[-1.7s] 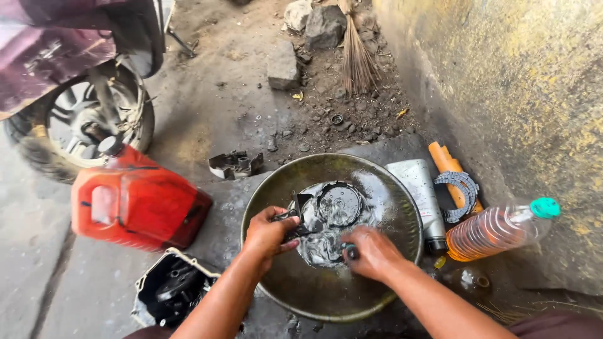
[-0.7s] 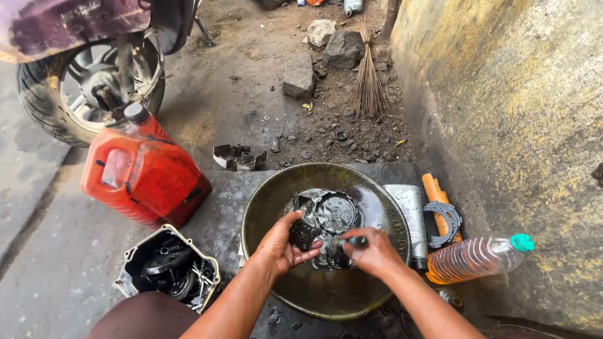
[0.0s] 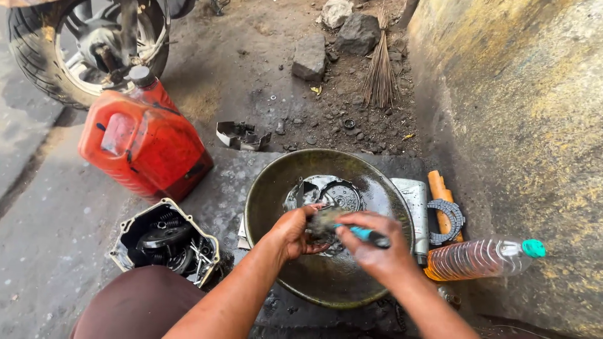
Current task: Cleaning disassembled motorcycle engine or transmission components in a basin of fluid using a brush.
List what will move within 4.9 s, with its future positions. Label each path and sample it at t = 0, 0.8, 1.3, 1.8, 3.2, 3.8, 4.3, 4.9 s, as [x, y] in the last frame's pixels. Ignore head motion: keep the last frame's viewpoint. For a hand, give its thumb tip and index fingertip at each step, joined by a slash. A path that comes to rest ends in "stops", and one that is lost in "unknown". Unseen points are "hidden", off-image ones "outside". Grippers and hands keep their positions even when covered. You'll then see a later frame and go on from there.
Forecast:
teal-handled cleaning brush: [351, 230] [349, 237] [349, 218] [346, 223] [327, 224] [349, 217] [353, 241] [343, 220]
left hand: [315, 209]/[324, 205] [300, 214]/[305, 220] [313, 235]/[313, 218] [311, 233]/[302, 219] [309, 232]/[311, 218] [311, 232]/[313, 216] [305, 212]/[307, 209] [302, 201]/[305, 201]
right hand: [341, 234]/[339, 223] [346, 240]/[342, 232] [343, 223]/[342, 218] [342, 220]/[342, 217] [326, 218]/[328, 213] [333, 216]/[334, 213] [349, 239]/[350, 232] [330, 225]/[332, 219]

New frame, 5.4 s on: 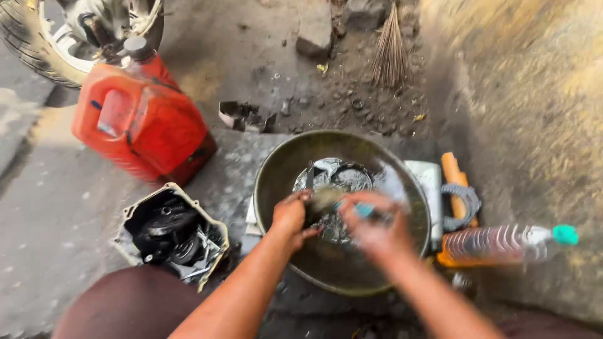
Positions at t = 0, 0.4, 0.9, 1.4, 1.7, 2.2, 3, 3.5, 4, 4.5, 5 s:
teal-handled cleaning brush: [349, 206] [352, 213] [352, 225] [355, 213] [362, 205] [347, 220] [365, 211] [358, 209] [361, 216] [351, 222] [345, 216]
small dark metal engine part: [313, 209] [306, 220] [306, 211] [307, 218] [310, 212] [303, 215] [309, 213] [300, 215] [310, 220] [300, 210] [299, 220]
left hand: [300, 199]/[307, 196] [293, 207]/[306, 203] [295, 198]/[304, 196] [301, 204]/[313, 201] [295, 202]/[305, 198] [295, 202]/[304, 201] [292, 202]/[306, 195] [286, 205]/[299, 197] [292, 209]/[302, 203] [288, 197]/[295, 197] [288, 212]/[301, 205]
right hand: [335, 219]/[337, 214] [347, 210]/[348, 206] [347, 226]/[347, 222] [348, 207]/[349, 203] [336, 222]/[338, 214] [340, 228]/[340, 221] [348, 215]/[348, 208] [342, 210]/[341, 207] [346, 212]/[345, 208] [346, 224]/[346, 220] [341, 217]/[342, 217]

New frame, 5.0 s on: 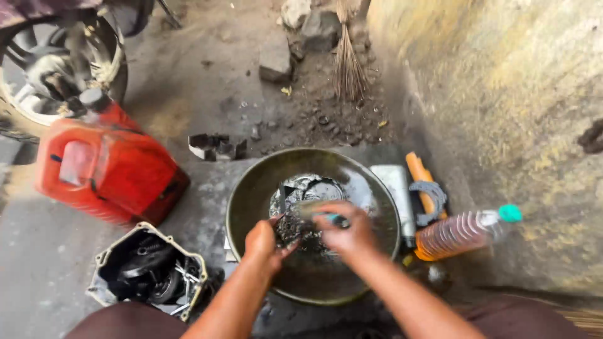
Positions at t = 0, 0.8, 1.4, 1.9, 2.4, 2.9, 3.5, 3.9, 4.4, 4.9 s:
teal-handled cleaning brush: [325, 217] [329, 206] [344, 207] [343, 232] [323, 209] [326, 213] [340, 238] [340, 206] [324, 210] [336, 205]
small dark metal engine part: [289, 229] [304, 223] [302, 225] [295, 225] [302, 221] [300, 223] [294, 220] [294, 224] [307, 227] [299, 219]
left hand: [277, 223]/[289, 214] [284, 212]/[296, 207] [294, 217]/[295, 216] [293, 219]/[287, 221] [295, 220]/[294, 206] [293, 226]/[293, 209] [285, 228]/[283, 205] [289, 227]/[283, 212] [298, 227]/[297, 209] [295, 225]/[298, 213]
right hand: [323, 219]/[323, 218] [311, 218]/[312, 218] [330, 209]/[334, 206] [340, 232]/[339, 227] [318, 211]/[315, 204] [320, 214]/[319, 211] [339, 235]/[339, 229] [333, 212]/[332, 209] [314, 216]/[312, 211] [317, 217]/[318, 213]

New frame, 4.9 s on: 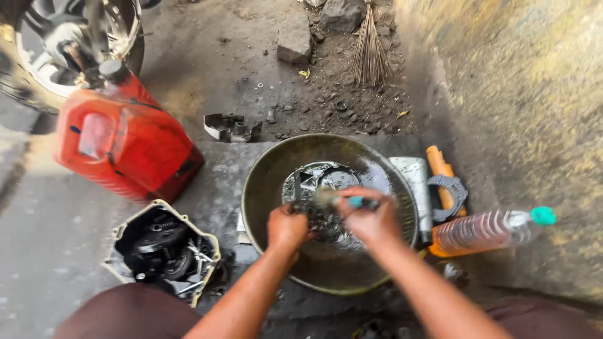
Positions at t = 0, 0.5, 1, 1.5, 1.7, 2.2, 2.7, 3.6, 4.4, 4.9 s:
teal-handled cleaning brush: [346, 202] [343, 204] [331, 211] [340, 212] [340, 206] [348, 217] [340, 228] [337, 210] [365, 205] [326, 222]
small dark metal engine part: [303, 212] [301, 210] [301, 212] [301, 215] [306, 218] [311, 219] [303, 218] [300, 209] [323, 217] [300, 205]
left hand: [299, 217]/[303, 206] [300, 215]/[300, 202] [297, 217]/[299, 204] [299, 214]/[299, 201] [303, 223]/[307, 207] [305, 214]/[309, 205] [297, 212]/[293, 206] [297, 216]/[299, 202] [263, 207]/[251, 206] [296, 210]/[301, 212]
right hand: [325, 212]/[326, 207] [330, 214]/[327, 211] [325, 215]/[323, 206] [330, 218]/[330, 212] [330, 210]/[328, 202] [336, 213]/[335, 203] [339, 230]/[341, 223] [329, 215]/[327, 206] [343, 186]/[339, 183] [333, 236]/[327, 219]

